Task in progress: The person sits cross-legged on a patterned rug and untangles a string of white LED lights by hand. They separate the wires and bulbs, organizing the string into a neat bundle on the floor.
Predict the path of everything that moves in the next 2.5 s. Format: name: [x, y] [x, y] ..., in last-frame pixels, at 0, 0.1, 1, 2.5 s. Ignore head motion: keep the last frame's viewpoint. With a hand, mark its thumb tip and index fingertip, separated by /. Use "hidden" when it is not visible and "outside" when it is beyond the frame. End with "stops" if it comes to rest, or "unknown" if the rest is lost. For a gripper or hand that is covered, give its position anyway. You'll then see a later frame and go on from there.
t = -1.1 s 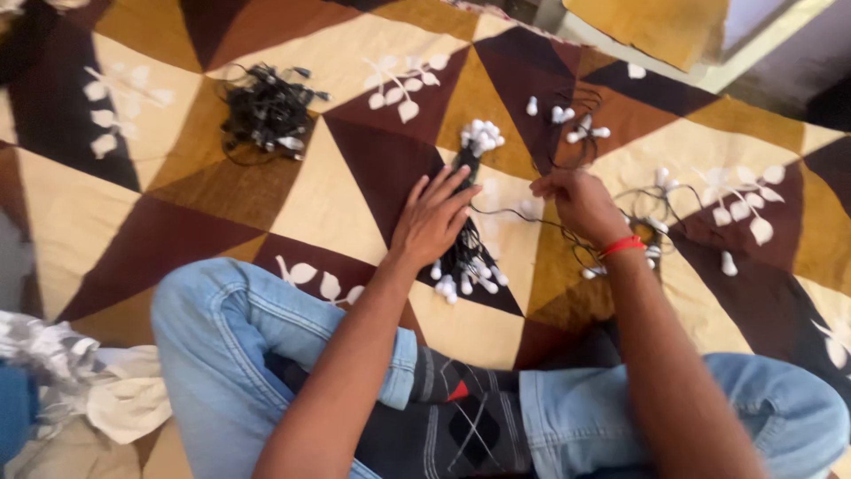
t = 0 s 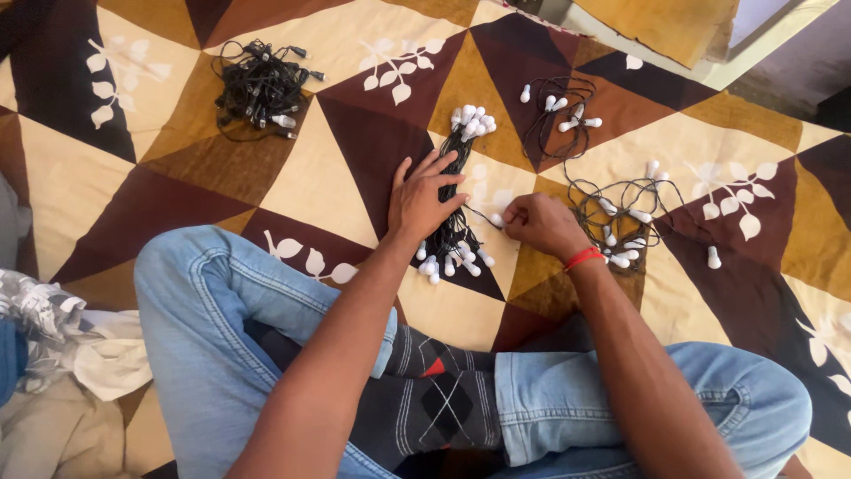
bundled string of white LED lights: [452, 200] [451, 199] [393, 224] [464, 197]
left hand: [465, 198]/[461, 180] [466, 201]/[462, 180] [410, 238]/[391, 211] [451, 220]/[457, 192]
right hand: [510, 229]/[510, 224] [504, 234]/[502, 228] [442, 262]/[444, 258] [490, 253]/[489, 251]

